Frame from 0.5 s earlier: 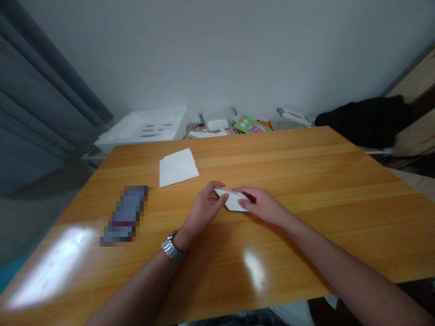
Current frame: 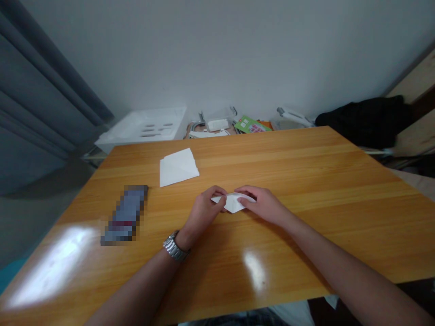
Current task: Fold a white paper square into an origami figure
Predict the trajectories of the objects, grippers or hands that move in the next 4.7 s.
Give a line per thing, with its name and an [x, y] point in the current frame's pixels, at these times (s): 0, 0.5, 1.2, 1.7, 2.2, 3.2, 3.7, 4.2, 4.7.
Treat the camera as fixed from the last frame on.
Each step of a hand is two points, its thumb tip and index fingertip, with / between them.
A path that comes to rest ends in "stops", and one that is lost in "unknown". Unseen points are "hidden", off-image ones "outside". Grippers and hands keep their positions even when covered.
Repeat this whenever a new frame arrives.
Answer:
left hand: [226, 197]/[227, 196] [228, 200]/[228, 202] [228, 201]/[228, 203] [227, 201]/[227, 203] [229, 202]/[231, 202] [230, 209]/[232, 202] [230, 208]/[231, 198] [232, 198]/[229, 199] [234, 200]/[232, 201]
right hand: [240, 200]/[234, 194] [239, 197]/[237, 200] [237, 199]/[236, 200] [240, 201]/[236, 199] [239, 202]/[236, 202] [240, 203]/[239, 202] [239, 202]/[237, 201] stops

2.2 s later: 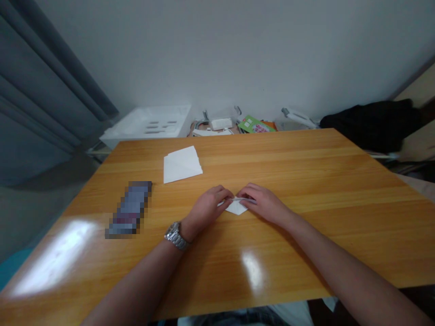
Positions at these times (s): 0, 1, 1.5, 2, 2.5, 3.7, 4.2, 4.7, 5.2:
right hand: [242, 200]/[239, 200] [242, 202]/[241, 201] [242, 201]/[240, 200] [241, 199]/[240, 194] [240, 196]/[241, 197] [243, 190]/[243, 194] [244, 189]/[242, 193] [245, 190]/[243, 192] [248, 184]/[243, 191]

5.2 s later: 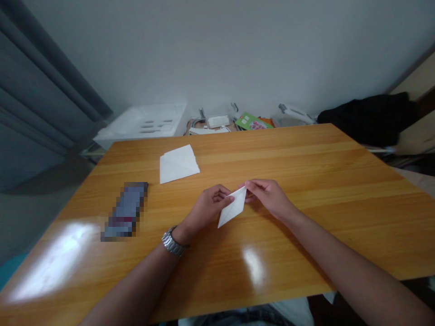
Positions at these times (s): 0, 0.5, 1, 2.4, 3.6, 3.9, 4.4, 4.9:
left hand: [236, 198]/[231, 199] [239, 198]/[233, 199] [239, 199]/[234, 200] [231, 191]/[230, 194] [231, 194]/[230, 196] [227, 192]/[227, 194] [228, 189]/[228, 190] [216, 180]/[222, 183]
right hand: [245, 182]/[241, 190] [238, 194]/[239, 196] [236, 198]/[237, 196] [240, 189]/[240, 193] [238, 194]/[239, 199] stops

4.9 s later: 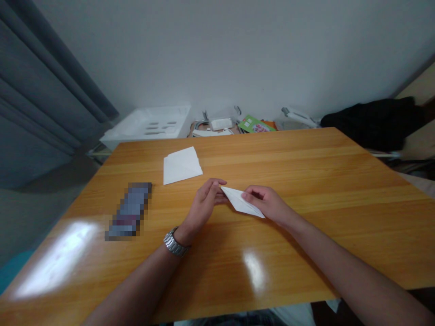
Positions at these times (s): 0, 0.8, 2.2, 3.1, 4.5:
folded white origami paper: [241, 202] [239, 203] [233, 198] [228, 190] [233, 195]
left hand: [219, 182]/[226, 185] [230, 189]/[230, 192] [226, 187]/[225, 189] [220, 183]/[218, 185] [222, 188]/[223, 191]
right hand: [241, 195]/[244, 203] [239, 199]/[242, 205] [241, 200]/[243, 210] [244, 197]/[245, 200] [243, 197]/[237, 195]

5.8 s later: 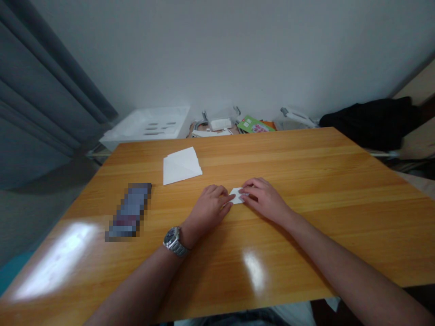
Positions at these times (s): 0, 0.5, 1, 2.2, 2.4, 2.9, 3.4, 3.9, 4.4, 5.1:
left hand: [232, 204]/[237, 198] [232, 205]/[236, 193] [234, 206]/[234, 194] [230, 208]/[231, 197] [231, 208]/[231, 196] [232, 209]/[236, 202] [233, 210]/[238, 207] [233, 211]/[234, 209] [234, 206]/[234, 204] [232, 204]/[234, 197]
right hand: [243, 196]/[238, 194] [241, 202]/[236, 196] [240, 204]/[234, 199] [242, 207]/[242, 207] [242, 213]/[239, 210] [242, 216]/[239, 212] [244, 210]/[241, 208] [244, 211]/[241, 208] [243, 214]/[238, 206] [242, 204]/[235, 204]

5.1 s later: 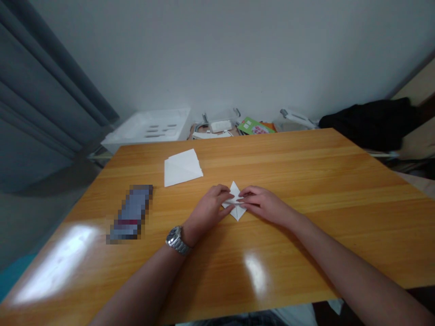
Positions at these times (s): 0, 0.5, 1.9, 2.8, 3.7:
left hand: [233, 206]/[235, 198] [232, 202]/[233, 201] [228, 194]/[229, 195] [224, 195]/[230, 192] [226, 190]/[229, 184]
right hand: [243, 205]/[236, 206] [240, 201]/[238, 202] [240, 195]/[240, 195] [238, 197]/[234, 192] [237, 199]/[245, 201]

